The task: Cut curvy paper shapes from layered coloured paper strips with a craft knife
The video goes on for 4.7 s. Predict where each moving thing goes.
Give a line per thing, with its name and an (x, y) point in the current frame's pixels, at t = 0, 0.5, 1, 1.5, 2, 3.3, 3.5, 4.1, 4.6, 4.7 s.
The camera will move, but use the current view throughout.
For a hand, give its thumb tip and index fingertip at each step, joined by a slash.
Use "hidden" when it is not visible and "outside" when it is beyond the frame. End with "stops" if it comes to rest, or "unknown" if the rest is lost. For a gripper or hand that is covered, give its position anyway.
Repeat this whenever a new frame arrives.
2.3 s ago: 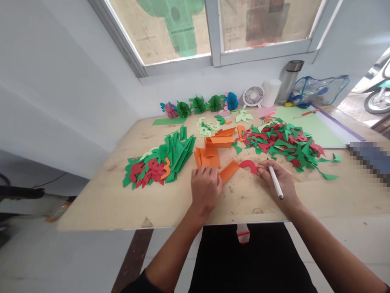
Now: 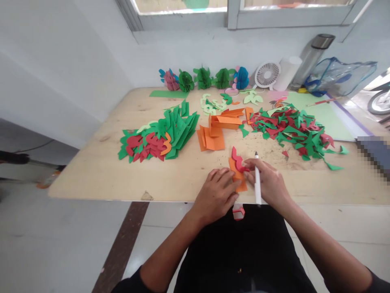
folded orange paper strip: (238, 175) (237, 173) (237, 174) (233, 175) (226, 174) stops
red curvy paper template: (239, 162) (243, 160) (245, 172) (248, 169) (229, 171) stops
white pen: (258, 179) (251, 174) (266, 186) (273, 189) (246, 188) (239, 193) stops
left hand: (237, 194)/(241, 185) (236, 194)/(241, 185) (236, 193)/(238, 185) (232, 194)/(231, 190) (224, 192)/(227, 182) (228, 186)/(227, 179) (227, 184)/(228, 172) (224, 180)/(229, 170) stops
right hand: (247, 172)/(244, 165) (251, 165)/(245, 164) (250, 173)/(252, 167) (257, 174)/(260, 168) (237, 177)/(238, 174) (235, 182)/(229, 178) stops

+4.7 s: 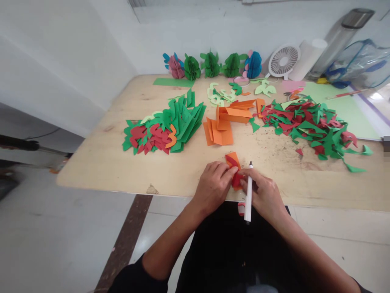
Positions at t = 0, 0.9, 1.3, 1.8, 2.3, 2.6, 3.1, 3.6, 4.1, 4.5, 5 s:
white pen: (249, 192) (255, 187) (246, 179) (243, 178) (244, 179) (245, 181) (246, 182) stops
right hand: (243, 180)/(236, 176) (246, 177)/(242, 170) (242, 169)/(235, 164) (237, 168)/(230, 164) (239, 169)/(232, 167) (242, 171)/(233, 166) (242, 172)/(233, 168) (243, 176)/(232, 171) (242, 177)/(230, 172) (244, 177)/(233, 172) (243, 177)/(234, 172)

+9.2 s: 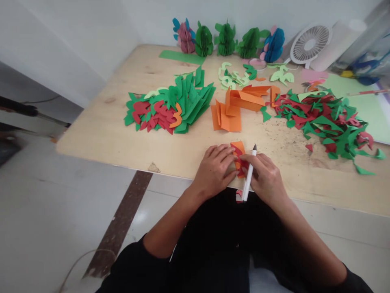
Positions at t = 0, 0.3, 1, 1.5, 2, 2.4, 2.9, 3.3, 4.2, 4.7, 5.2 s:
white pen: (249, 173) (250, 175) (250, 176) (253, 176) (252, 177) (251, 176) (251, 176) (250, 176) (272, 148) (258, 139) (257, 139)
right hand: (249, 167)/(238, 161) (249, 169)/(237, 162) (248, 169)/(237, 162) (247, 167)/(239, 160) (248, 169)/(237, 161) (247, 168)/(238, 161) (248, 167)/(238, 161) (246, 167)/(238, 162) (245, 142)/(239, 144) (234, 142)/(237, 143) (233, 141)/(235, 144)

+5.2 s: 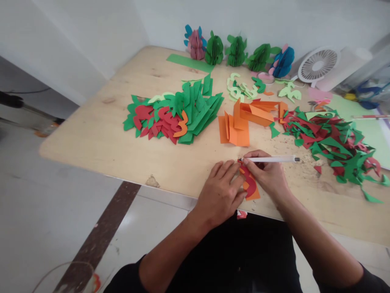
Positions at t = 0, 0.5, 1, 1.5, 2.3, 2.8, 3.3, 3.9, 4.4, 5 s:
white pen: (269, 160) (269, 160) (269, 161) (270, 162) (275, 168) (282, 174) (284, 179) (284, 183) (285, 186) (286, 186)
right hand: (243, 159)/(244, 161) (243, 159)/(244, 161) (243, 159)/(244, 162) (244, 161)/(245, 163) (249, 166)/(249, 166) (254, 171)/(254, 172) (256, 174)/(256, 176) (256, 176)/(256, 177) (257, 178)/(256, 180) (256, 180)/(256, 182)

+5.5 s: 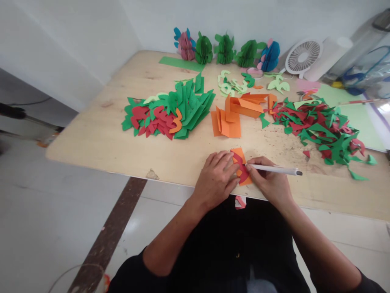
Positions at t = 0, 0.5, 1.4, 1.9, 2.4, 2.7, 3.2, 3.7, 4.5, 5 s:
white pen: (274, 168) (276, 171) (280, 177) (281, 181) (281, 183) (281, 184) (281, 186) (282, 188) (276, 190) (285, 189)
right hand: (246, 165)/(248, 168) (248, 167)/(249, 168) (252, 172)/(253, 173) (253, 174)/(253, 175) (253, 175)/(254, 177) (253, 175)/(254, 177) (253, 177)/(254, 179) (254, 178)/(254, 180) (252, 178)/(248, 177) (252, 180)/(250, 179)

